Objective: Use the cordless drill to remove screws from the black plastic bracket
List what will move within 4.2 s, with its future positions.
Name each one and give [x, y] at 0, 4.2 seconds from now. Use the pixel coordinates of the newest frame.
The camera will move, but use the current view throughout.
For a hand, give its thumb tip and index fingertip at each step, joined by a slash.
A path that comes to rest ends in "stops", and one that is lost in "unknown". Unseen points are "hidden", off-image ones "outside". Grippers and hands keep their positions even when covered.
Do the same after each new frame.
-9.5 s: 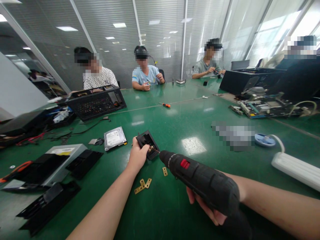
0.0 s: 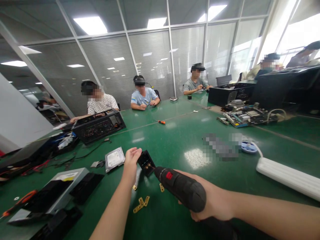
black cordless drill: [182, 188] [198, 162]
black plastic bracket: [146, 163] [110, 148]
left hand: [140, 149]/[136, 150] [80, 132]/[101, 134]
right hand: [196, 228]/[166, 176] [195, 188]/[178, 154]

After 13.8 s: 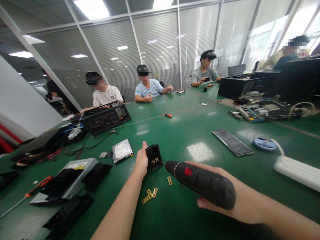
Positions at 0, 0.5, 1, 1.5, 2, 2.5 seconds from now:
black cordless drill: [202, 183] [192, 184] [191, 198] [195, 171] [201, 165] [198, 164]
left hand: [147, 142]/[150, 151] [153, 144]/[154, 148] unknown
right hand: [200, 204]/[187, 165] [186, 216]/[180, 165] outside/[189, 217] [206, 207]/[189, 186] [217, 192]/[191, 180] [217, 194]/[197, 184]

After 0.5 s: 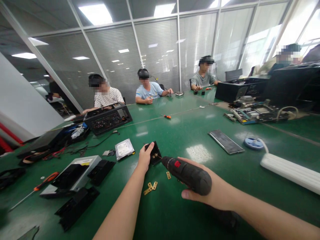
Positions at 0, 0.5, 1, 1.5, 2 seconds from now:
black cordless drill: [188, 175] [186, 187] [191, 165] [196, 160] [194, 159]
right hand: [182, 199]/[178, 160] [188, 230]/[185, 202] [199, 194]/[186, 179] [208, 181]/[188, 174] [209, 183]/[193, 177]

